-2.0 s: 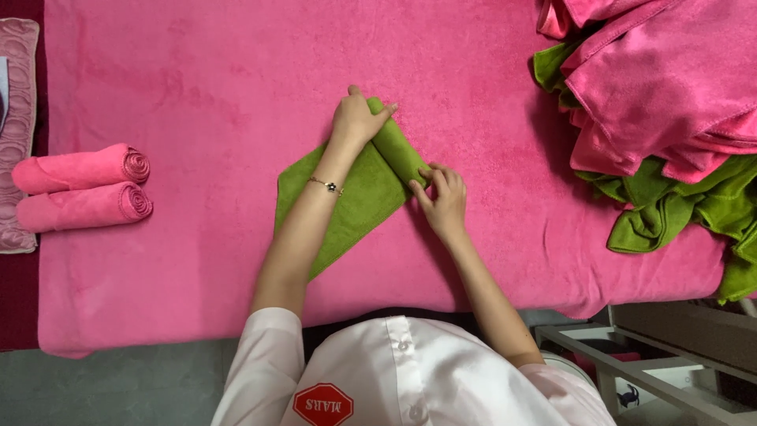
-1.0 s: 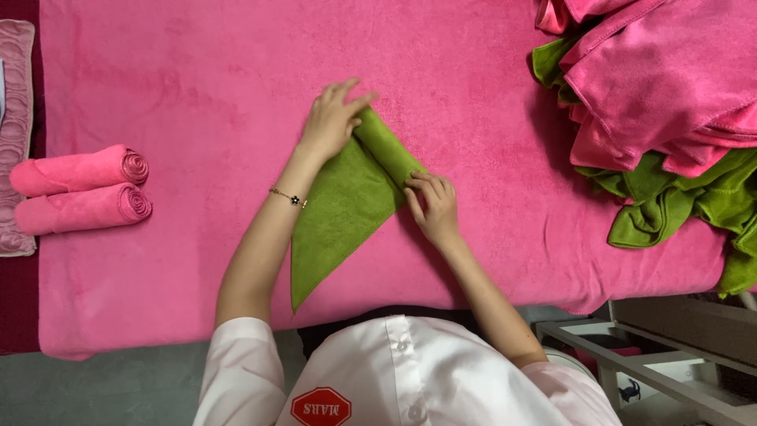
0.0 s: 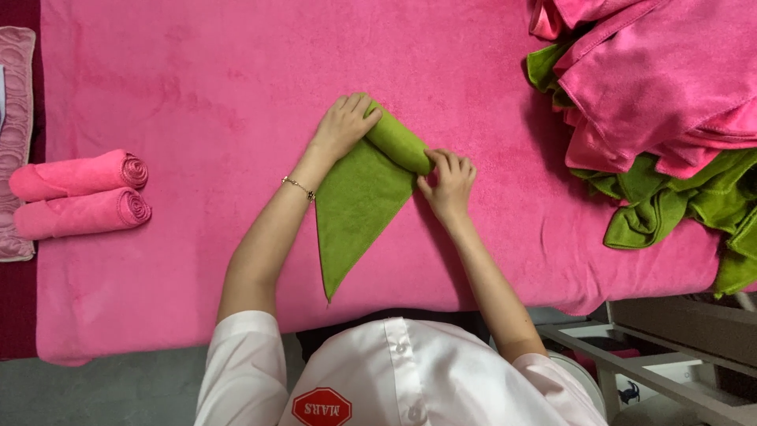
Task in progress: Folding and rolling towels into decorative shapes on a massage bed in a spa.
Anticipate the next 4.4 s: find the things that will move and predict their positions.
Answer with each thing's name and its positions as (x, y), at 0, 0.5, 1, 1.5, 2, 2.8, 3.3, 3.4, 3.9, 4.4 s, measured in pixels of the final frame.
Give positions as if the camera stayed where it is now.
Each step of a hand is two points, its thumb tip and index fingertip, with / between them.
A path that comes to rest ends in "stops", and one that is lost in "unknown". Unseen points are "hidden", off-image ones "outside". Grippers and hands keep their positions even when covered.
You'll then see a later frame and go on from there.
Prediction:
left hand: (361, 118)/(373, 111) (366, 159)/(370, 110) (356, 154)/(372, 118) (355, 155)/(368, 122) (355, 176)/(358, 141) (353, 189)/(359, 142) (372, 199)/(373, 159) (371, 198)/(375, 158) (365, 203)/(377, 165) (360, 204)/(381, 176)
right hand: (423, 177)/(428, 152) (412, 190)/(412, 178) (414, 191)/(428, 165) (412, 194)/(420, 168) (396, 204)/(418, 168) (392, 203)/(399, 175) (374, 246)/(374, 230) (359, 268)/(356, 253) (360, 263)/(355, 260) (359, 267)/(354, 269)

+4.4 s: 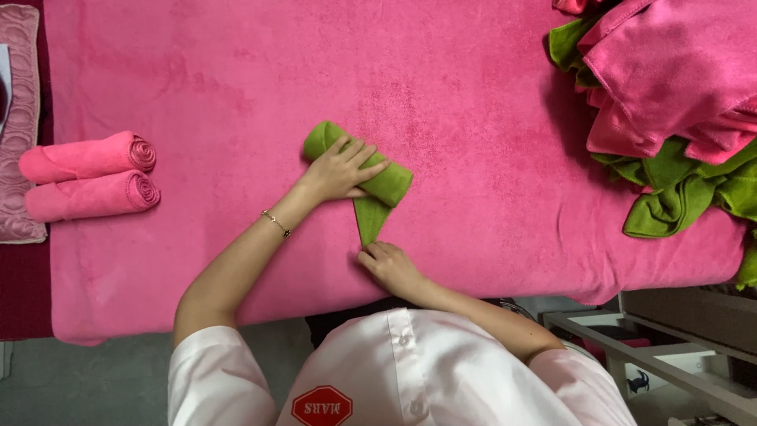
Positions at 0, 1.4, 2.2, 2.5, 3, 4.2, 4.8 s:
green towel: (367, 173) (402, 216) (404, 234) (404, 242) (403, 245) (407, 242) (410, 248)
left hand: (367, 192)/(389, 163) (406, 234)/(391, 189) (414, 241)/(403, 210) (402, 231)/(408, 221) (406, 233)/(407, 225) (410, 238)/(394, 238) (420, 241)/(413, 232)
right hand: (365, 256)/(361, 257) (405, 246)/(406, 241) (408, 242)/(402, 239) (409, 251)/(406, 247) (409, 251)/(407, 246) (404, 244)/(410, 226) (414, 251)/(418, 238)

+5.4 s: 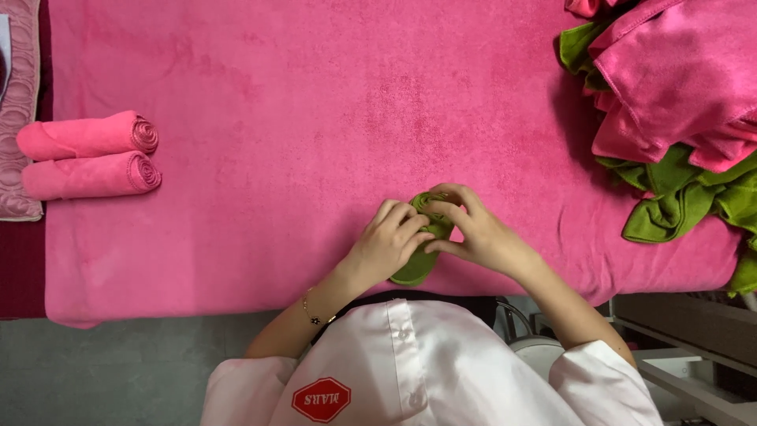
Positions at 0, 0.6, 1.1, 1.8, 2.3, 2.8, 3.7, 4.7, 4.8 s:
green towel: (421, 240) (418, 243) (420, 244) (422, 254) (422, 251) (427, 251) (399, 210) (399, 189) (402, 191)
left hand: (432, 236)/(426, 224) (424, 240)/(416, 231) (427, 236)/(420, 232) (434, 250)/(428, 209) (444, 262)/(442, 215) (448, 262)/(442, 216) (463, 215)/(428, 182) (372, 193)/(346, 174) (371, 197)/(353, 179)
right hand: (425, 248)/(426, 207) (429, 237)/(429, 224) (426, 243)/(431, 227) (434, 257)/(432, 247) (440, 265)/(447, 263) (444, 270)/(451, 268) (429, 237)/(424, 166) (435, 161)/(445, 136) (434, 166)/(444, 141)

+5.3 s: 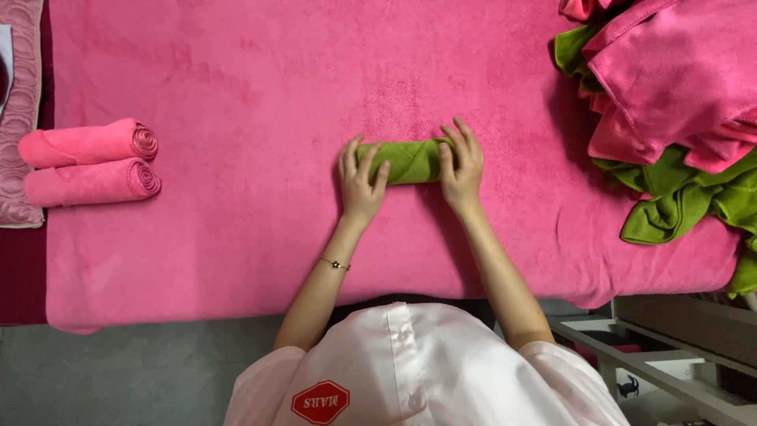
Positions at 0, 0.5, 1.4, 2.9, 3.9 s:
green towel: (406, 162) (409, 161) (407, 189) (74, 103) (67, 108)
left hand: (386, 162)/(379, 143) (371, 162)/(355, 145) (399, 207)/(412, 214) (105, 89)/(88, 60) (153, 90)/(116, 70)
right hand: (442, 145)/(441, 126) (448, 151)/(462, 129) (478, 169)/(465, 163) (419, 225)/(424, 215) (518, 182)/(522, 173)

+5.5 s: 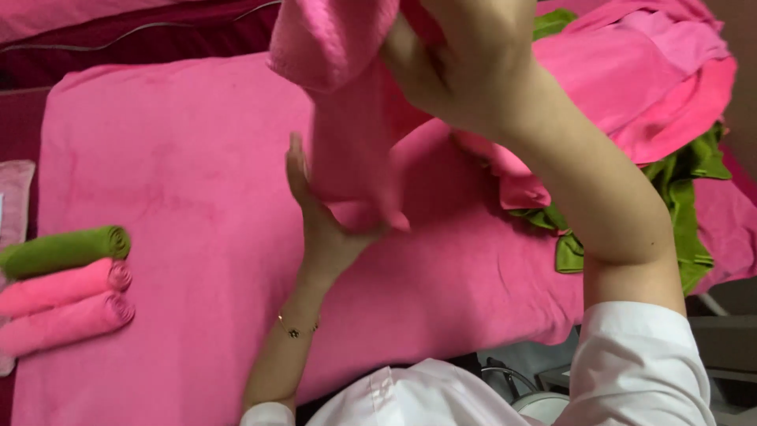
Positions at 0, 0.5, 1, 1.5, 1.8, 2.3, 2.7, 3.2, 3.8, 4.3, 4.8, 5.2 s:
pink towel: (349, 112) (374, 202) (390, 293) (394, 256) (359, 287) (393, 256) (381, 290) (385, 284) (319, 102) (326, 142) (347, 188) (350, 198)
left hand: (396, 218)/(297, 146) (360, 274)/(349, 235) (317, 389)/(320, 374) (356, 258)/(350, 253) outside (346, 294)/(330, 286) (308, 359)/(289, 356) (347, 366)/(345, 351) (224, 72)/(223, 60) (265, 224)/(278, 209) (303, 330)/(304, 320) (297, 352)/(301, 353)
right hand: (412, 12)/(437, 45) (379, 221)/(394, 217) (471, 385)/(461, 359) (365, 257)/(363, 247) (384, 384)/(357, 366) (385, 294)/(396, 280) (435, 348)/(435, 322) (442, 361)/(426, 328) (399, 40)/(368, 13) (420, 186)/(409, 181) (435, 299)/(428, 294) (447, 315)/(433, 310)

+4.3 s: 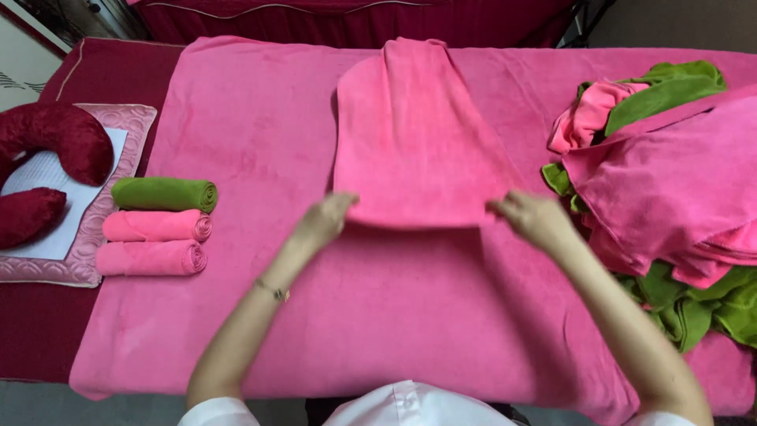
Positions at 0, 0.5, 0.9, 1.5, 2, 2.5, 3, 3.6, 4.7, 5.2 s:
pink towel: (416, 144) (422, 194) (423, 205) (421, 217) (427, 217) (436, 186) (427, 186) (426, 183) (429, 181) (431, 189)
left hand: (339, 209)/(354, 199) (346, 319)/(349, 310) (338, 339)/(341, 342) (336, 330)/(333, 333) (369, 142)/(357, 154) (370, 69)/(359, 69) (362, 74)/(366, 70) (372, 81)/(352, 68) (381, 85)/(371, 71) (358, 178)/(347, 171)
right hand: (504, 211)/(494, 204) (484, 330)/(479, 323) (495, 350)/(481, 340) (494, 395)/(491, 374) (479, 303)/(482, 275) (480, 299)/(483, 284) (497, 237)/(487, 220) (466, 68)/(474, 58) (462, 73)/(468, 62) (470, 155)/(477, 138)

